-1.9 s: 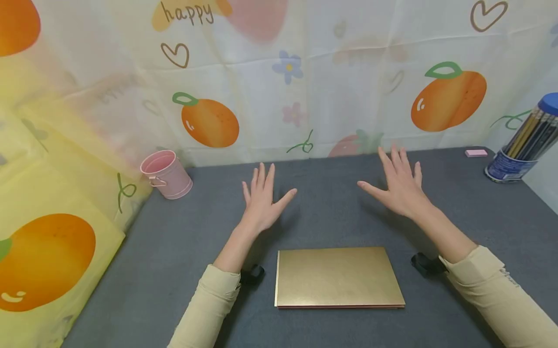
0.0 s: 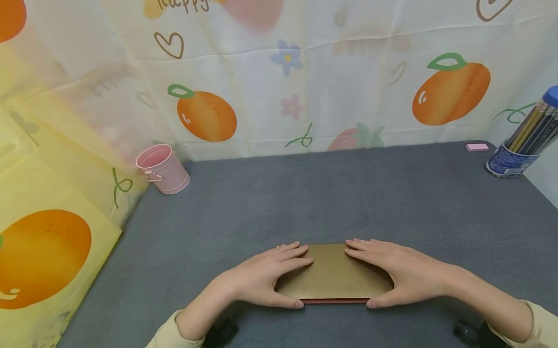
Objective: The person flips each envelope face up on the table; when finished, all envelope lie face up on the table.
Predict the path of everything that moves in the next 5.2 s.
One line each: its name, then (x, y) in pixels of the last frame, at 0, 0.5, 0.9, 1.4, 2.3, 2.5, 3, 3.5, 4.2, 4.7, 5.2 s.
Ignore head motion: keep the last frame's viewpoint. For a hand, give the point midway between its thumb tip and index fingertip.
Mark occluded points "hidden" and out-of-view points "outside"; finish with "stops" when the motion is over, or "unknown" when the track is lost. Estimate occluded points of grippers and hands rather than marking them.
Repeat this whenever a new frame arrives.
gold envelope: (335, 272) (335, 255) (332, 240) (331, 225) (312, 206) (298, 195) (257, 183) (238, 182) (231, 185) stops
left hand: (303, 280) (301, 263) (294, 240) (279, 231) (262, 218) (248, 205) (210, 192) (194, 193) (186, 192) (189, 191) (225, 184)
right hand: (349, 273) (352, 259) (353, 238) (360, 223) (344, 206) (328, 194) (292, 180) (269, 179) (263, 181) (268, 179) (294, 176)

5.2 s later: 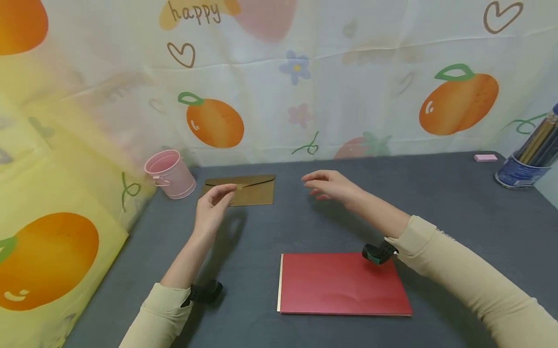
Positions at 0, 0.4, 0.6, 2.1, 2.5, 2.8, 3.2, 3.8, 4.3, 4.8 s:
red envelope: (342, 283) (342, 283) (342, 283) (342, 281) (342, 268) (341, 257) (338, 243) (338, 239) (336, 233) (332, 216)
left hand: (231, 189) (279, 221) (300, 246) (305, 285) (302, 271) (300, 258) (295, 245) (288, 248) (282, 248) (279, 229)
right hand: (299, 183) (328, 220) (344, 245) (360, 282) (364, 269) (364, 256) (366, 243) (371, 243) (371, 242) (367, 226)

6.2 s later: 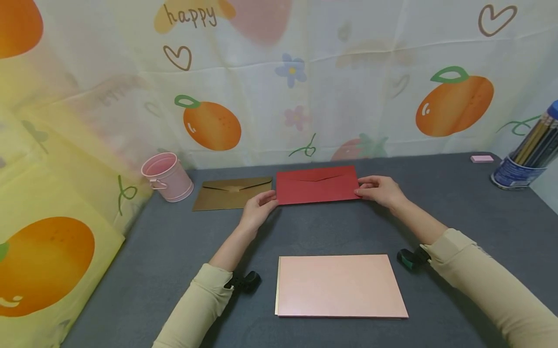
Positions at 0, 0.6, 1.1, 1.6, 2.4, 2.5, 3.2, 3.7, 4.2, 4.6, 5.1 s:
pink envelope: (338, 285) (338, 285) (338, 285) (338, 285) (338, 285) (338, 285) (338, 285) (341, 285) (339, 268) (338, 252) (335, 242)
left hand: (272, 196) (275, 195) (275, 191) (276, 195) (302, 266) (303, 275) (301, 292) (301, 290) (295, 270) (290, 254) (281, 254)
right hand: (351, 186) (351, 187) (355, 187) (359, 190) (357, 256) (356, 265) (361, 287) (361, 284) (364, 268) (362, 252) (369, 247)

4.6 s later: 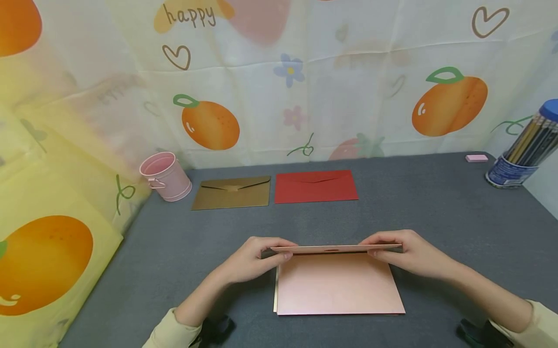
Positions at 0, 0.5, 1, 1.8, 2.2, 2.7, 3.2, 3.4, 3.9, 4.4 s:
pink envelope: (336, 248) (333, 240) (334, 238) (347, 210) (365, 192) (391, 182) (407, 179) stops
left hand: (289, 252) (280, 252) (279, 252) (295, 223) (315, 198) (341, 188) (362, 185) (363, 185) (360, 183) (347, 201)
right hand: (360, 250) (366, 244) (368, 248) (383, 221) (402, 197) (426, 182) (442, 179) (442, 179) (447, 181) (421, 187)

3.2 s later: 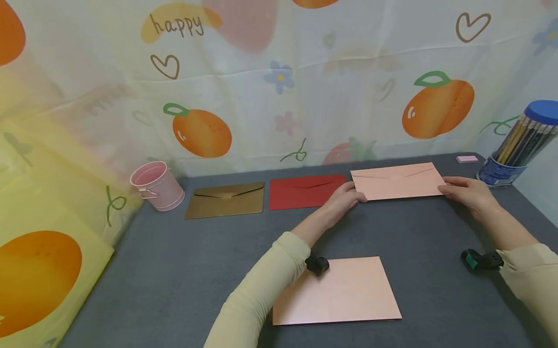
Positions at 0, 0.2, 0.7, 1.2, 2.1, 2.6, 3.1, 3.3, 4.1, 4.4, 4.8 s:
pink envelope: (334, 290) (334, 290) (334, 290) (334, 290) (334, 290) (334, 290) (332, 290) (332, 288) (329, 256) (327, 250) (327, 246)
left hand: (354, 189) (355, 189) (353, 187) (340, 205) (314, 268) (304, 300) (303, 298) (303, 294) (286, 260) (281, 254) (277, 254)
right hand: (434, 181) (434, 181) (438, 182) (413, 189) (340, 265) (346, 292) (346, 290) (346, 287) (355, 257) (356, 252) (355, 250)

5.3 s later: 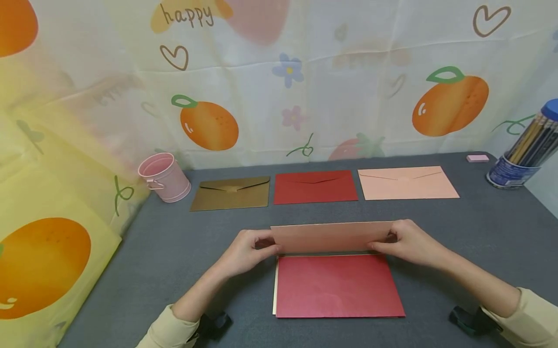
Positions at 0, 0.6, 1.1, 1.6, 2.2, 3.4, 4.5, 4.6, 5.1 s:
pink envelope: (331, 238) (300, 220) (265, 216) (231, 227) (219, 232) stops
red envelope: (337, 286) (337, 286) (337, 286) (337, 286) (337, 286) (337, 286) (336, 286) (336, 284) (336, 263)
left hand: (278, 246) (249, 226) (214, 222) (184, 231) (174, 235) (282, 256) (299, 293) (298, 291) (286, 267)
right hand: (367, 248) (335, 226) (305, 213) (270, 220) (259, 226) (335, 251) (352, 288) (353, 286) (367, 263)

